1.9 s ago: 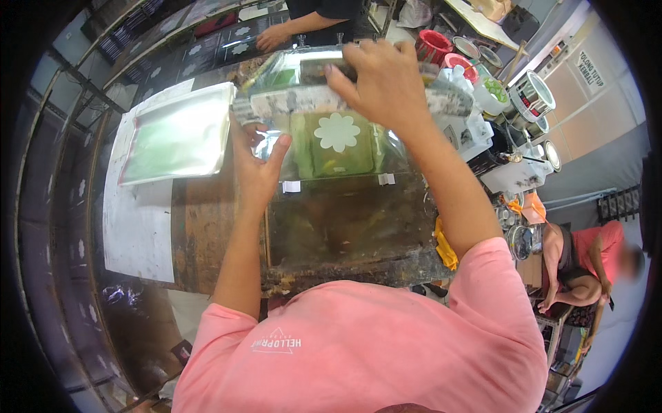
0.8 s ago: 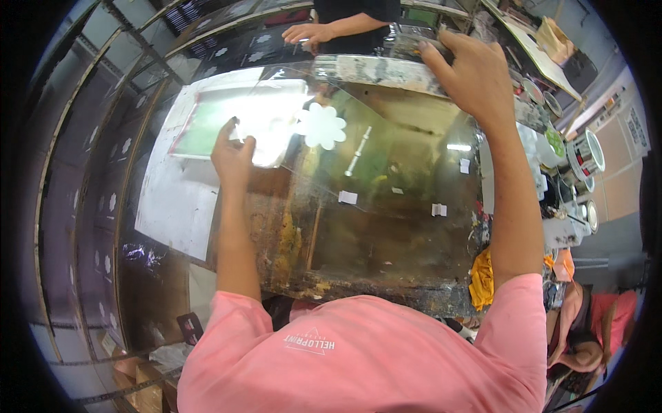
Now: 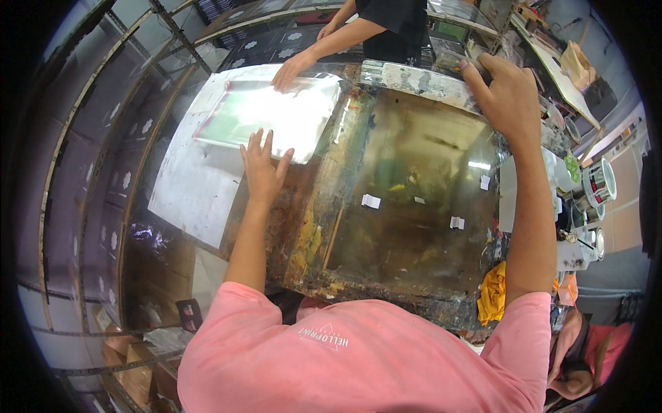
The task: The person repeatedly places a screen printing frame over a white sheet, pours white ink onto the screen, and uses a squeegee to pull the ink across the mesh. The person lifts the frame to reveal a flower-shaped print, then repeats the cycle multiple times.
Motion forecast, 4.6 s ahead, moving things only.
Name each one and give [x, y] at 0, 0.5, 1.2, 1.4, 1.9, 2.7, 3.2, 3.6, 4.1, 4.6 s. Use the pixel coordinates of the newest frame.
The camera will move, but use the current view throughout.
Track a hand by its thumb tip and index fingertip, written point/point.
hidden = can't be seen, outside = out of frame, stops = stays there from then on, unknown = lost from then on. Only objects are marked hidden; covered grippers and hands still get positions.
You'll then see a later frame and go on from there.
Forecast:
screen printing frame: [445, 88] [443, 94] [463, 99] [460, 96] [459, 95] [436, 150] [430, 157] [431, 155] [432, 153] [448, 141]
wooden squeegee: [462, 64] [459, 70] [459, 66] [456, 85] [448, 129] [434, 183] [428, 183] [425, 111] [430, 173] [449, 164]
clear plastic sheet: hidden [268, 120] [417, 162] [416, 168] [420, 169] hidden hidden hidden hidden [424, 199]
left hand: [288, 152]/[272, 134] [266, 128]/[260, 129] [440, 242]/[437, 192] [453, 251]/[450, 198] [456, 255]/[456, 204] [391, 201]/[369, 167] [377, 227]/[355, 187] [379, 223]/[354, 177] [381, 221]/[353, 176] [384, 165]/[354, 138]
right hand: [465, 66]/[483, 70] [459, 68]/[476, 71] [463, 65]/[482, 79] [461, 61]/[479, 76] [467, 57]/[485, 74] [429, 185]/[439, 174] [415, 191]/[425, 181] [419, 112]/[429, 112] [418, 184]/[431, 174] [437, 168]/[452, 160]

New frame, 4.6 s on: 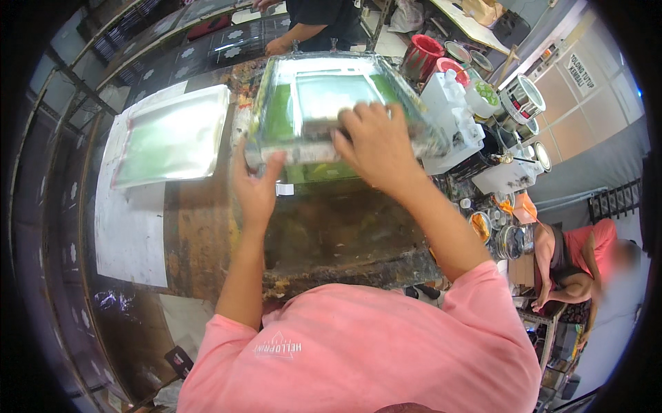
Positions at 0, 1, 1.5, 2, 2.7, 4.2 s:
screen printing frame: [339, 105] [330, 50] [326, 46] [324, 53] stops
wooden squeegee: [346, 128] [331, 21] [336, 20] [335, 24] [334, 22] hidden
clear plastic sheet: [331, 170] [318, 114] [191, 107] [192, 61] [192, 61] hidden
clear plastic sheet: hidden hidden hidden [171, 143] [174, 138] [327, 143]
left hand: [281, 150]/[249, 135] [258, 129]/[241, 116] [150, 142]/[135, 134] [187, 173]/[178, 160] [178, 130]/[180, 136] [388, 209]/[369, 162]
right hand: [335, 135]/[348, 122] [328, 20]/[348, 18] [331, 22]/[354, 19] [332, 26]/[351, 18] [332, 22]/[354, 16] [333, 13]/[362, 23]

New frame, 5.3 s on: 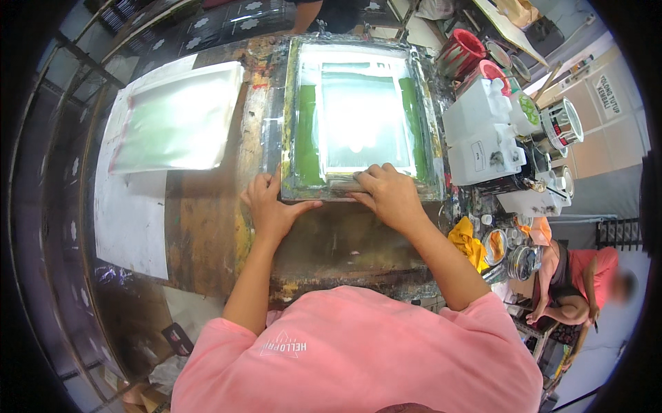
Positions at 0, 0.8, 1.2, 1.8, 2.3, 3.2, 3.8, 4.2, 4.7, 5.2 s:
screen printing frame: [360, 116] [363, 113] [362, 113] [384, 84] [386, 48] [355, 45] [354, 42] [355, 45] [372, 40] [377, 45]
wooden squeegee: [364, 181] [354, 67] [364, 168] [376, 60] [372, 9] [370, 11] [374, 9] [371, 10] hidden hidden
clear plastic sheet: hidden hidden hidden [364, 139] [365, 132] [179, 112] [181, 27] [181, 27] hidden hidden
clear plastic sheet: hidden hidden hidden hidden hidden hidden [176, 123] [175, 124] [302, 130] [349, 134]
left hand: [318, 206]/[281, 171] [318, 206]/[276, 162] [318, 200]/[276, 161] [315, 153]/[259, 108] [320, 166]/[287, 140] [145, 138]/[121, 134] [196, 146]/[189, 136] [179, 135]/[176, 131] [363, 180]/[340, 143] [408, 212]/[393, 156]
right hand: [354, 195]/[362, 179] [342, 71]/[354, 65] [351, 177]/[365, 163] [362, 57]/[389, 53] [370, 3]/[393, 11] [365, 8]/[393, 12] [371, 10]/[394, 9] [367, 10]/[392, 7] outside/[399, 14] outside/[401, 4]

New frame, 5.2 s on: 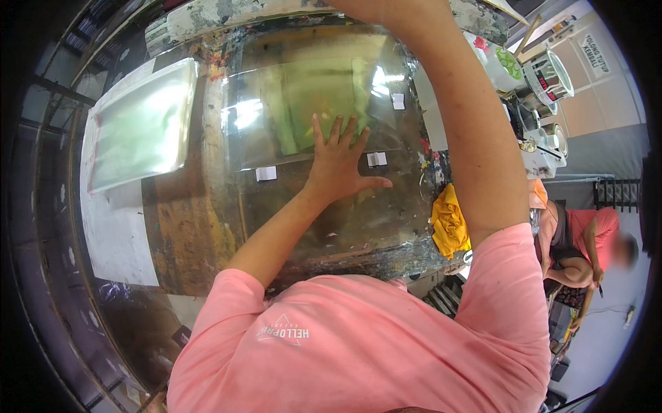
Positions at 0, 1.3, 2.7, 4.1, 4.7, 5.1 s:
screen printing frame: [310, 10] [321, 92] [322, 91] [281, 2] [288, 8] [288, 14]
wooden squeegee: hidden [330, 156] [329, 139] outside outside outside
clear plastic sheet: [313, 112] hidden hidden [118, 127] [50, 114] [50, 114]
left hand: [387, 185]/[365, 127] [287, 187]/[247, 156] [278, 169]/[235, 140] [131, 128]/[113, 122] [156, 153]/[150, 143] [138, 130]/[140, 133]
right hand: outside [318, 169]/[332, 155] [316, 144]/[333, 125] outside outside outside

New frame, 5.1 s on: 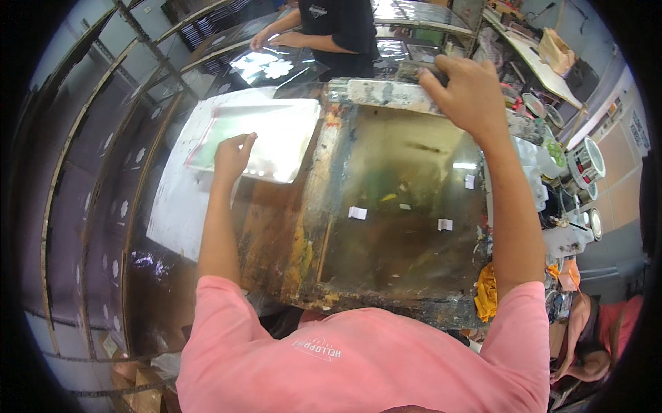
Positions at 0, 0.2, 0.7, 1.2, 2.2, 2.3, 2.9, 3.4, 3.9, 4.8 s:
screen printing frame: [414, 98] [427, 101] [429, 92] [424, 91] [421, 97] [416, 109] [415, 163] [415, 163] [417, 160] [434, 117]
wooden squeegee: [426, 73] [430, 76] hidden hidden hidden hidden [412, 217] [410, 123] [413, 126] [424, 82]
clear plastic sheet: [257, 137] [292, 134] [402, 168] [401, 176] stops
left hand: [260, 137]/[257, 140] [313, 148]/[304, 154] [438, 242]/[431, 190] [445, 249]/[438, 199] [433, 208]/[420, 172] [396, 161]/[370, 133] [370, 234]/[343, 198] [369, 236]/[342, 194] [372, 234]/[341, 190] [365, 200]/[338, 166]
right hand: [424, 74]/[441, 72] [425, 76]/[441, 70] [424, 59]/[445, 69] [417, 51]/[441, 61] [426, 69]/[446, 75] [426, 85]/[446, 90] [401, 226]/[408, 212] [401, 126]/[412, 122] [402, 129]/[413, 124] [421, 85]/[441, 87]

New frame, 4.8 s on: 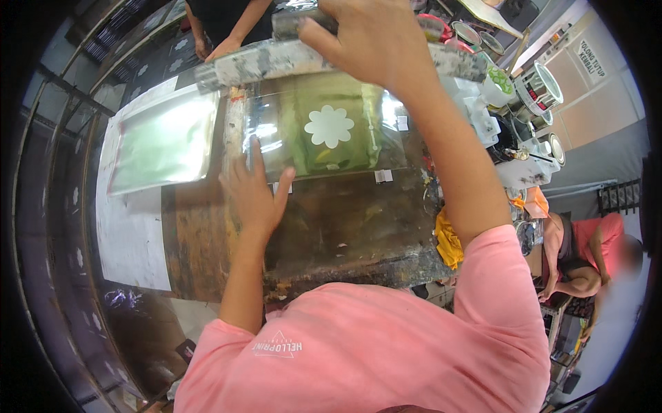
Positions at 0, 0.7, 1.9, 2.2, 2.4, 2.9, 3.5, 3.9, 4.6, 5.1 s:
screen printing frame: [336, 60] [315, 34] [312, 46] [312, 40] [311, 36] [328, 33] [304, 39] [332, 104] [333, 117] [333, 114]
wooden squeegee: [316, 23] [311, 0] [319, 12] [319, 8] [313, 4] [322, 40] [332, 83] [337, 108] [336, 96] [324, 81]
clear plastic sheet: [328, 128] [291, 112] [139, 69] [139, 69] [139, 69] hidden hidden hidden hidden hidden
clear plastic sheet: hidden hidden [162, 140] [162, 143] [215, 140] [324, 126] [320, 133] [324, 168] hidden hidden
left hand: [287, 171]/[248, 144] [222, 132]/[204, 114] [184, 162]/[178, 150] [161, 144]/[166, 140] [260, 146]/[254, 144] [390, 195]/[371, 141] [389, 192]/[369, 139] [285, 152]/[255, 126] [301, 209]/[267, 174] [303, 205]/[259, 166]
right hand: [310, 26]/[340, 24] outside/[341, 2] [317, 15]/[341, 5] [314, 12]/outside [313, 6]/outside outside outside [324, 115]/[340, 100] [315, 107]/[325, 96] [314, 93]/[324, 83]

